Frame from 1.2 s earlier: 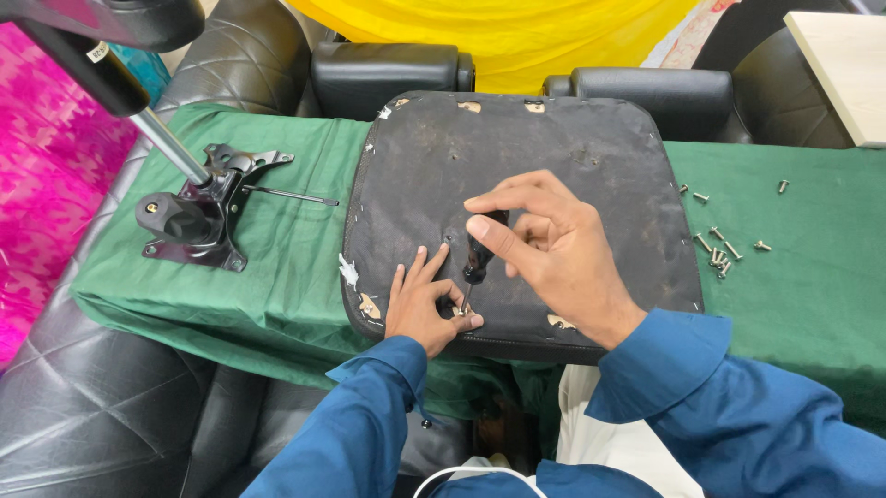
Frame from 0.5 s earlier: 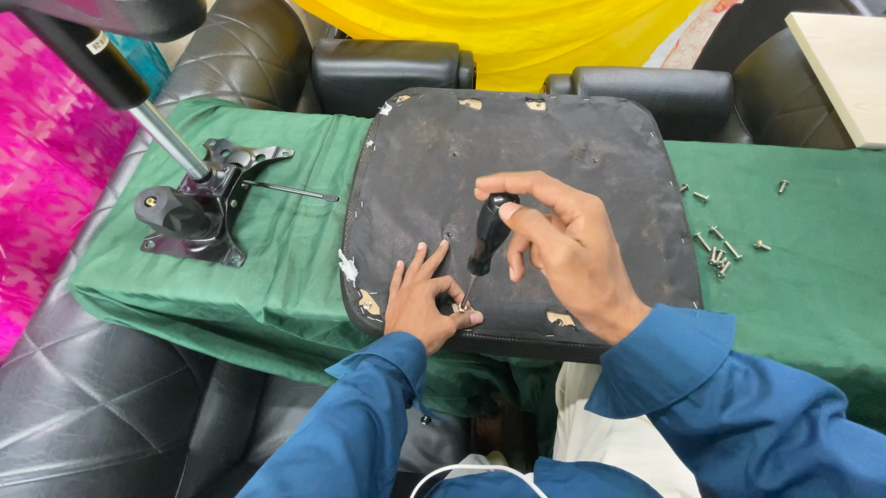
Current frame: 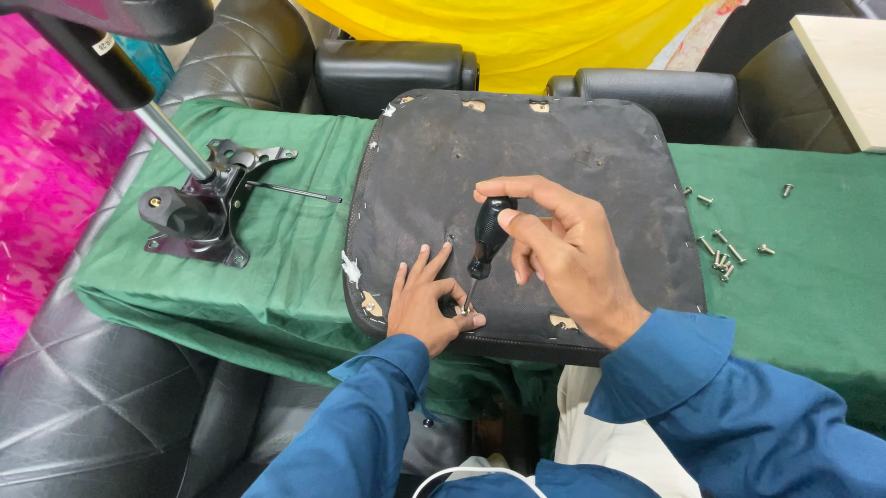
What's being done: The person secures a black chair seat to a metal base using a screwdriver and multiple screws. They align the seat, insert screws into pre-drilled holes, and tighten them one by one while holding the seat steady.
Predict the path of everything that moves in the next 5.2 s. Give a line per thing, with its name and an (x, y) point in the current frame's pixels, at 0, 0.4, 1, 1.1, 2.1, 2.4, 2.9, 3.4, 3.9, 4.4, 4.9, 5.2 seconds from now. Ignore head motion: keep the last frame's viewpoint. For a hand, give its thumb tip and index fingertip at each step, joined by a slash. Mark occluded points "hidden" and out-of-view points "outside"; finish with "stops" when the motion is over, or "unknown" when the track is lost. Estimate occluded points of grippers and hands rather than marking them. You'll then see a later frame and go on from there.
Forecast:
black-handled screwdriver: (482, 256) (484, 253) (482, 259) (481, 259) (486, 256) (488, 259) (488, 256) (494, 257) (492, 261) (562, 225) (792, 245) (773, 253)
right hand: (500, 220)/(483, 195) (500, 221)/(482, 194) (496, 218)/(480, 195) (492, 221)/(479, 189) (499, 220)/(488, 184) (493, 219)/(486, 192) (499, 222)/(491, 188) (510, 221)/(497, 188) (502, 226)/(494, 187) (627, 176)/(624, 156) (821, 299)/(801, 299) (809, 312)/(793, 313)

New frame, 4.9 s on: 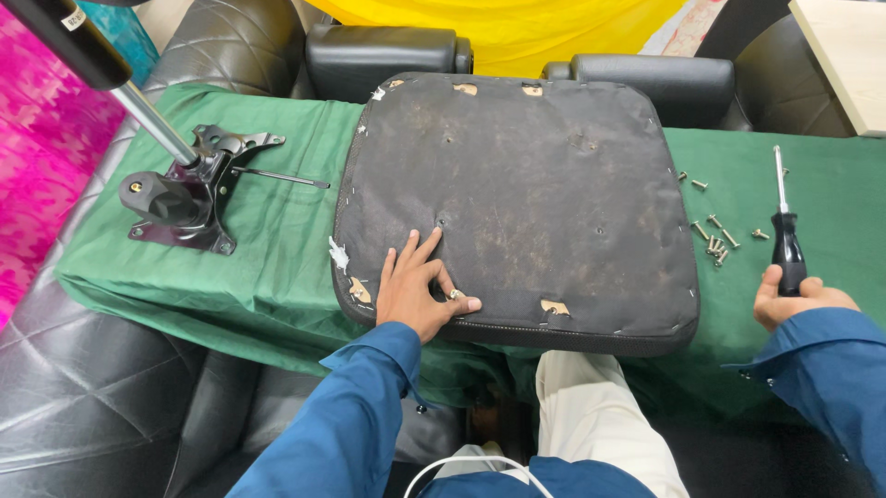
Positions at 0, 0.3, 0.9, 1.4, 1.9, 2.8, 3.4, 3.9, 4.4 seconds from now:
black-handled screwdriver: (785, 228) (766, 237) (756, 247) stops
silver screw: (455, 295) (456, 295) (453, 294) (455, 295) (459, 297) (459, 297) (475, 280) (587, 227) (731, 234)
left hand: (478, 306)/(442, 301) (478, 306)/(443, 302) (471, 306)/(449, 300) (467, 307)/(458, 291) (466, 312)/(457, 292) (474, 313)/(452, 291) (497, 298)/(464, 297) (505, 283)/(466, 224) (493, 275)/(458, 221)
right hand: (813, 282)/(793, 282) (801, 295)/(786, 297) (736, 262)/(733, 269) (470, 301)/(470, 291) (490, 285)/(482, 280) (499, 273)/(490, 274) (495, 274)/(490, 276) (607, 224)/(598, 225) (731, 237)/(741, 231)

